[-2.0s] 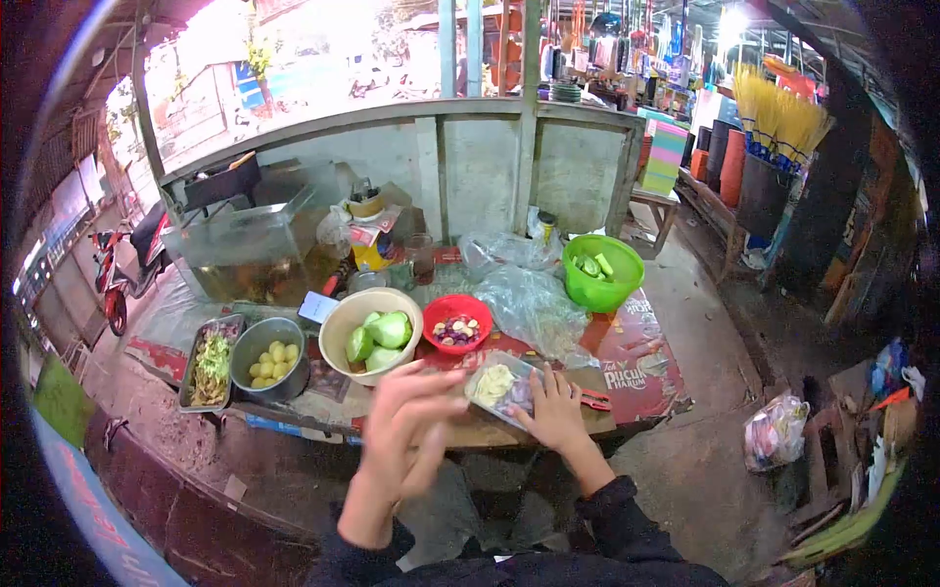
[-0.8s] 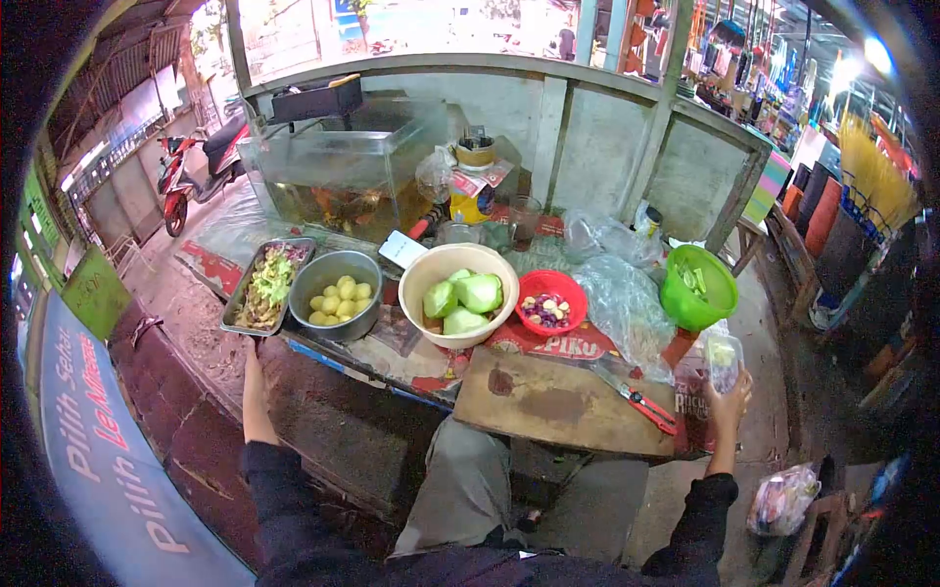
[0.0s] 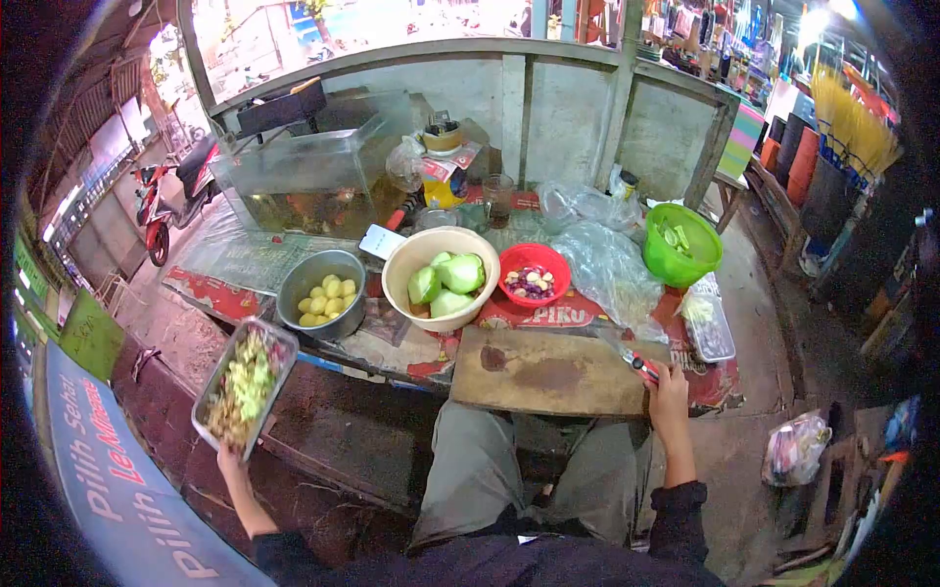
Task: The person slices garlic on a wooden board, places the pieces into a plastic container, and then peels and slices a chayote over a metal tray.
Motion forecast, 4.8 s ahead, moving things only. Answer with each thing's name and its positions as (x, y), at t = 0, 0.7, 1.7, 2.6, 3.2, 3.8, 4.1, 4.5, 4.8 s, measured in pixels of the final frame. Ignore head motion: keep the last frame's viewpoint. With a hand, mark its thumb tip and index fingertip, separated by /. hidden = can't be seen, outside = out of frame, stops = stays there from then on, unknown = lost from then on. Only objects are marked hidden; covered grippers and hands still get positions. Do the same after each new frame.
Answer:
metal tray of vegetable peels: (245, 384) (517, 489) (535, 490) stops
red-handled knife: (633, 360) (638, 409) (647, 436) (659, 247) (674, 255) (647, 402) (655, 448) (660, 455) (677, 459)
cream plastic bowl: (441, 277) (441, 277) (445, 273) (617, 269) (629, 254) (435, 278) (428, 283) (463, 263) (469, 260)
green chayote half: hidden hidden hidden (647, 276) (607, 332) stops
green chayote half: hidden hidden hidden (642, 315) (662, 307) stops
left hand: (220, 435)/(229, 435) (433, 505)/(435, 516) (412, 296)/(408, 283) (587, 282)/(619, 245) (580, 288)/(626, 262) (397, 317)/(380, 290) (392, 312)/(384, 298) (432, 280)/(430, 284) (535, 299)/(520, 278)
right hand: (649, 382)/(655, 362) (630, 444)/(616, 445) (648, 464)/(643, 462) (665, 273)/(673, 254) (677, 278)/(686, 265) (679, 406)/(663, 431) (685, 456)/(671, 478) (689, 467)/(675, 481) (701, 465)/(684, 477)

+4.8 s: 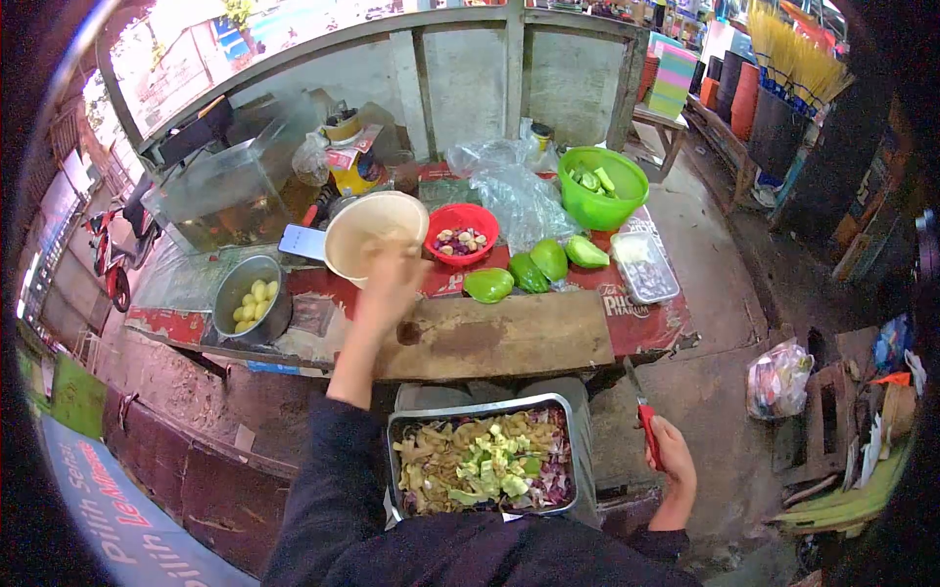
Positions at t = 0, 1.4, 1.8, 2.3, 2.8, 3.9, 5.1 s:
metal tray of vegetable peels: (483, 459) (490, 473) (498, 476) (492, 510) (477, 523) (467, 550) (467, 550)
red-handled knife: (643, 408) (594, 465) (603, 466) (591, 478) (572, 504) (510, 557) (501, 544)
green chayote half: (488, 285) (366, 441) (358, 480) (413, 528) (444, 540) (460, 566) (458, 564)
left hand: (429, 265)/(415, 247) (332, 413)/(377, 401) (320, 455)/(356, 438) (370, 509)/(403, 490) (411, 521)/(445, 505) (427, 540)/(466, 516) (436, 539)/(468, 516)
right hand: (656, 415)/(641, 429) (575, 489)/(590, 473) (582, 487)/(603, 467) (575, 502)/(588, 484) (564, 531)/(581, 515) (513, 565)/(525, 561) (504, 555)/(519, 548)

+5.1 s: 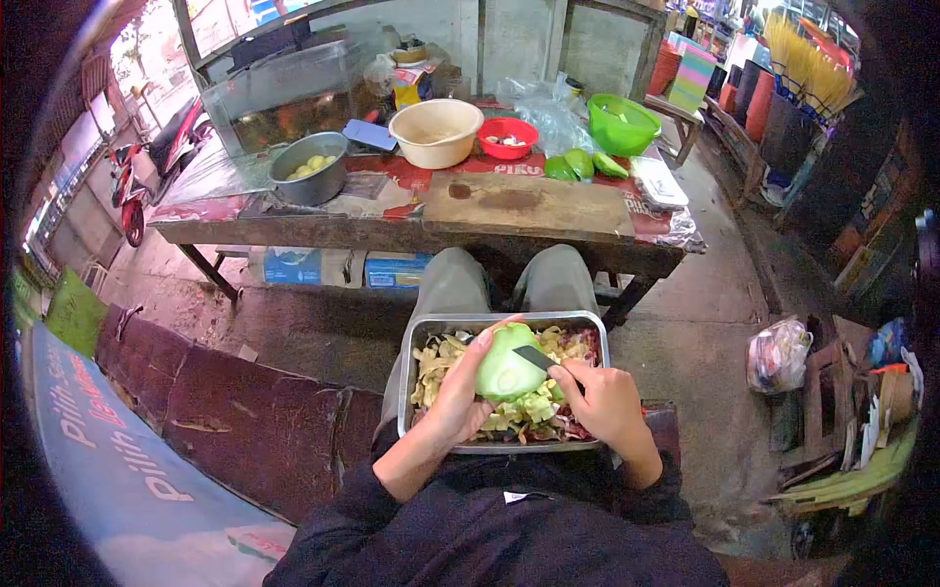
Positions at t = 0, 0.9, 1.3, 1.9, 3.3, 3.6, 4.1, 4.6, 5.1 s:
red-handled knife: (548, 365) (546, 373) (540, 375) (536, 389) (537, 404) (550, 390) (561, 390) (565, 360) (543, 348)
green chayote half: (510, 362) (515, 352) (515, 343) (510, 331) (496, 326) (516, 338) (516, 356) (499, 336) (509, 347)
left hand: (486, 332)/(518, 319) (495, 317)/(524, 309) (490, 312)/(521, 300) (468, 310)/(493, 287) (455, 309)/(479, 285) (479, 324)/(497, 299) (523, 361)/(525, 321) (461, 315)/(488, 292) (477, 313)/(511, 302)
right hand: (553, 372)/(564, 380) (547, 383)/(556, 388) (541, 379)/(548, 403) (530, 373)/(533, 413) (531, 378)/(523, 411) (539, 366)/(521, 370) (570, 344)/(541, 368) (550, 361)/(562, 359) (552, 359)/(563, 368)

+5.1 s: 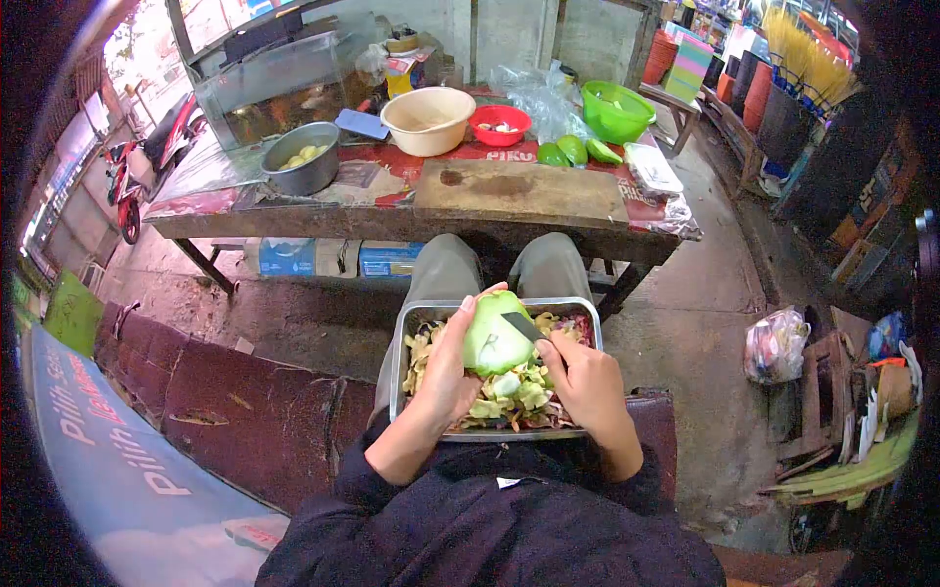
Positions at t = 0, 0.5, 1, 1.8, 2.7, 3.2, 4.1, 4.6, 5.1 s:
red-handled knife: (533, 333) (527, 342) (523, 354) (530, 351) (509, 365) (535, 344) (504, 357) (497, 359) (508, 398)
green chayote half: (498, 332) (496, 330) (499, 330) (492, 318) (494, 322) (479, 314) (476, 319) (474, 317) (469, 313)
left hand: (466, 297)/(501, 287) (468, 297)/(499, 286) (471, 297)/(502, 286) (471, 289)/(499, 279) (445, 299)/(480, 277) (432, 291)/(467, 272) (429, 308)/(449, 278) stops
right hand: (543, 344)/(554, 354) (533, 353)/(549, 363) (524, 364)/(528, 371) (534, 363)/(546, 368) (514, 372)/(516, 387) (540, 356)/(546, 364) (506, 365)/(502, 382) (501, 361)/(505, 396) (495, 364)/(500, 403)

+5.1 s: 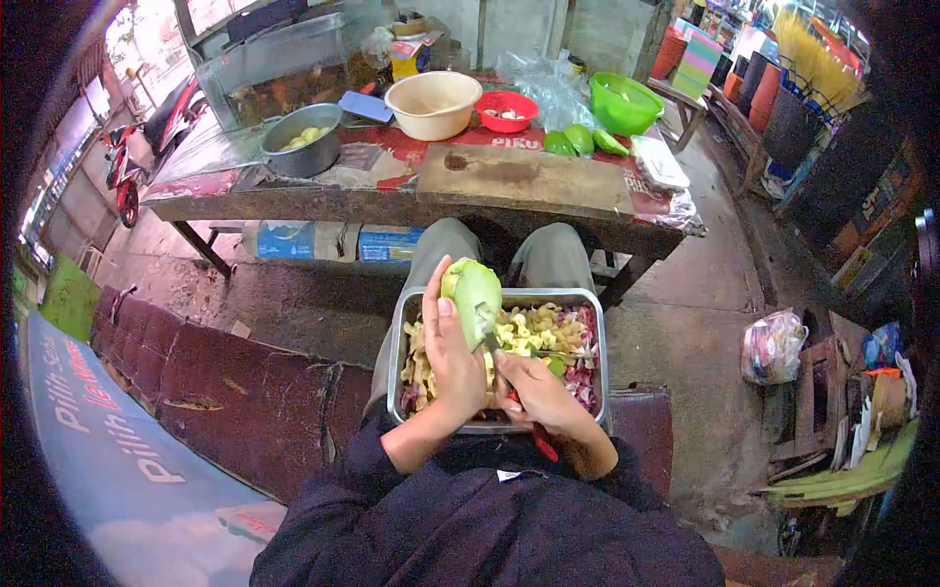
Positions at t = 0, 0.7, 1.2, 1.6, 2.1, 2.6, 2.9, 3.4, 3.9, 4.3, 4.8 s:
red-handled knife: (510, 389) (526, 350) (517, 346) (512, 346) (510, 344) (509, 350) (505, 349) (500, 345) (493, 350) (498, 402) (525, 332)
green chayote half: (473, 301) (484, 333) (475, 319) (473, 318) (467, 318) (471, 319) (474, 319) (471, 315) (464, 314) (463, 319) (486, 309)
left hand: (433, 301)/(446, 263) (477, 268)/(518, 304) (455, 281)/(506, 271) (453, 283)/(505, 268) (443, 282)/(498, 266) (449, 285)/(507, 270) (447, 300)/(492, 262) (449, 298)/(479, 260) (430, 295)/(478, 259) (435, 322)/(465, 262) (424, 278)/(488, 269)
right hand: (497, 354)/(501, 394) (531, 361)/(548, 361) (523, 355)/(526, 367) (517, 354)/(523, 370) (513, 353)/(523, 369) (509, 356)/(519, 376) (504, 355)/(514, 390) (504, 352)/(515, 377) (498, 353)/(506, 393) (485, 358)/(495, 408) (525, 345)/(528, 350)

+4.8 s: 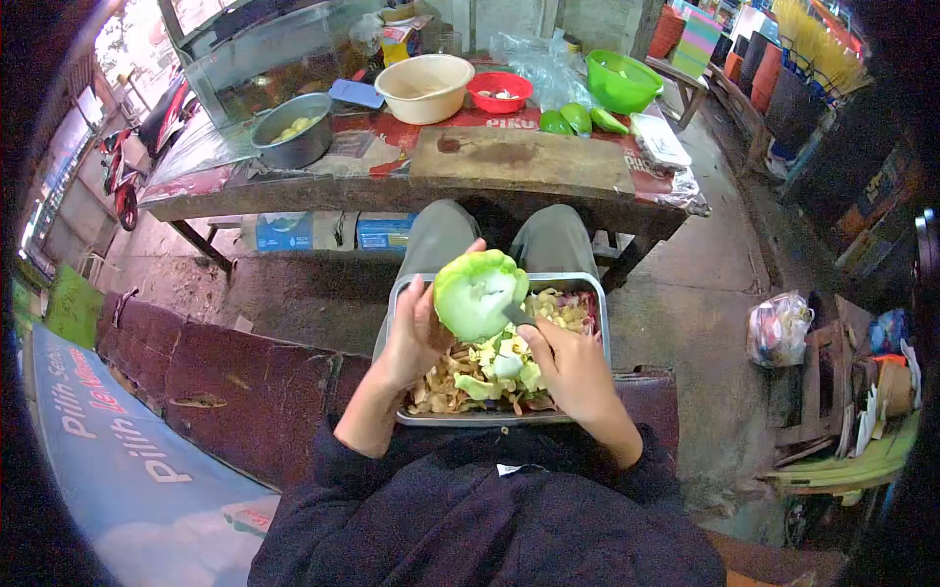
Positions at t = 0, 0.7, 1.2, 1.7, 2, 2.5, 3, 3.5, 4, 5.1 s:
red-handled knife: (521, 318) (511, 324) (515, 356) (511, 356) (516, 374) (545, 369) (556, 346) (573, 319) (523, 337) (519, 332)
left hand: (412, 266)/(480, 254) (415, 270)/(463, 245) (423, 270)/(465, 245) (450, 268)/(480, 245) (468, 281)/(481, 249) (461, 269)/(478, 253) (418, 271)/(479, 258) (495, 312)/(480, 282) (490, 311)/(449, 276) (486, 312)/(447, 280)
right hand: (521, 331)/(526, 336) (507, 333)/(509, 356) (503, 322)/(506, 356) (506, 328)/(511, 359) (505, 330)/(505, 368) (537, 330)/(535, 369) (522, 345)/(525, 320) (535, 319)/(541, 279) (529, 353)/(531, 295) (524, 348)/(520, 302)

